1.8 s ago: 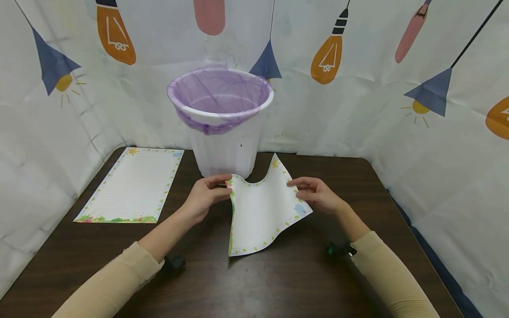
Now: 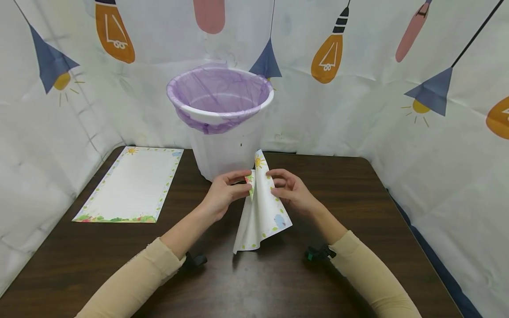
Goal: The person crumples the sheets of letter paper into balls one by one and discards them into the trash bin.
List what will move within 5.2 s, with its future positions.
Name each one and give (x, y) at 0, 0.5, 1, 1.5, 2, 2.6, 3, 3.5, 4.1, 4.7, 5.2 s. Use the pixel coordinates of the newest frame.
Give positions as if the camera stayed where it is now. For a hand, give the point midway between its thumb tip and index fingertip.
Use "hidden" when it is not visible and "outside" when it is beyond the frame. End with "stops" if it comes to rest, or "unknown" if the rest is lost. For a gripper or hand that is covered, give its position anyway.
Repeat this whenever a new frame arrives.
letter paper with colorful border: (261, 206) (261, 205) (261, 205) (258, 206) (255, 206) (250, 206) (253, 206) (252, 205) (249, 203) (253, 200) (254, 191)
left hand: (244, 180) (247, 179) (247, 178) (247, 176) (248, 176) (245, 174) (244, 174) (243, 172) (245, 171) (243, 169) (233, 163)
right hand: (262, 184) (260, 180) (258, 183) (258, 185) (253, 187) (249, 188) (252, 187) (253, 188) (247, 190) (250, 184) (263, 176)

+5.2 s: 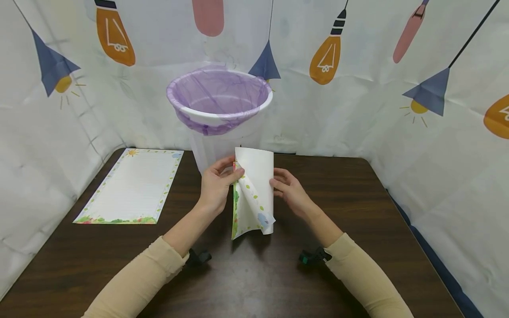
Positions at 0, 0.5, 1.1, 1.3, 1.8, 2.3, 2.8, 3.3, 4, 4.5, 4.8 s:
letter paper with colorful border: (254, 192) (259, 192) (263, 186) (264, 188) (266, 189) (263, 185) (260, 195) (260, 196) (265, 213) (262, 209) (259, 192)
left hand: (233, 164) (230, 164) (233, 169) (235, 171) (232, 169) (229, 173) (228, 173) (230, 175) (245, 198) (244, 193) (236, 180)
right hand: (263, 177) (262, 179) (269, 173) (270, 172) (273, 173) (276, 169) (277, 176) (277, 177) (269, 184) (266, 172) (269, 172)

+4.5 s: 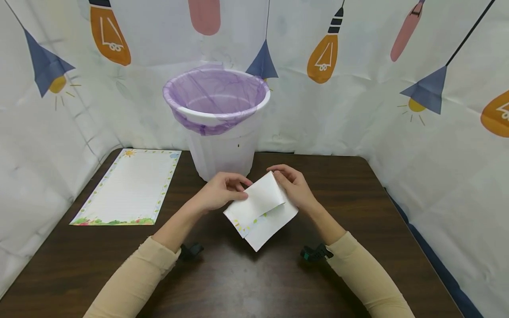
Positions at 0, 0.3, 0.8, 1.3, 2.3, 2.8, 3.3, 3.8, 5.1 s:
letter paper with colorful border: (261, 209) (257, 192) (258, 187) (262, 187) (258, 186) (258, 185) (258, 184) (257, 183) (258, 191)
left hand: (242, 193) (234, 180) (232, 180) (235, 181) (227, 180) (227, 174) (230, 177) (231, 180) (243, 188)

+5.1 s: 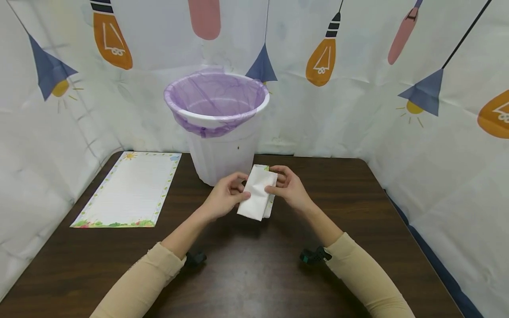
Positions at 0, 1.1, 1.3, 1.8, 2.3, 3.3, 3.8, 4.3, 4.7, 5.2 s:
letter paper with colorful border: (258, 193) (261, 187) (259, 183) (257, 180) (259, 186) (253, 181) stops
left hand: (243, 189) (246, 185) (244, 183) (240, 179) (245, 185) (237, 180) (239, 179) (245, 178) (246, 177) (242, 176)

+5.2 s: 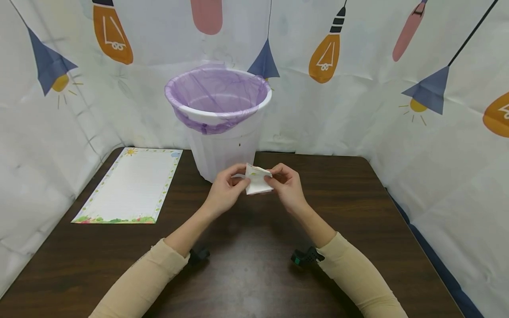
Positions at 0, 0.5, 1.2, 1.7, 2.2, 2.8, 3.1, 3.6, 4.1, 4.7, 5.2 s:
letter paper with colorful border: (258, 179) (256, 180) (258, 185) (260, 190) (258, 184) (255, 186) (256, 186) (257, 179) stops
left hand: (243, 174) (240, 174) (244, 173) (251, 186) (249, 182) (248, 187) (250, 186) (247, 175) stops

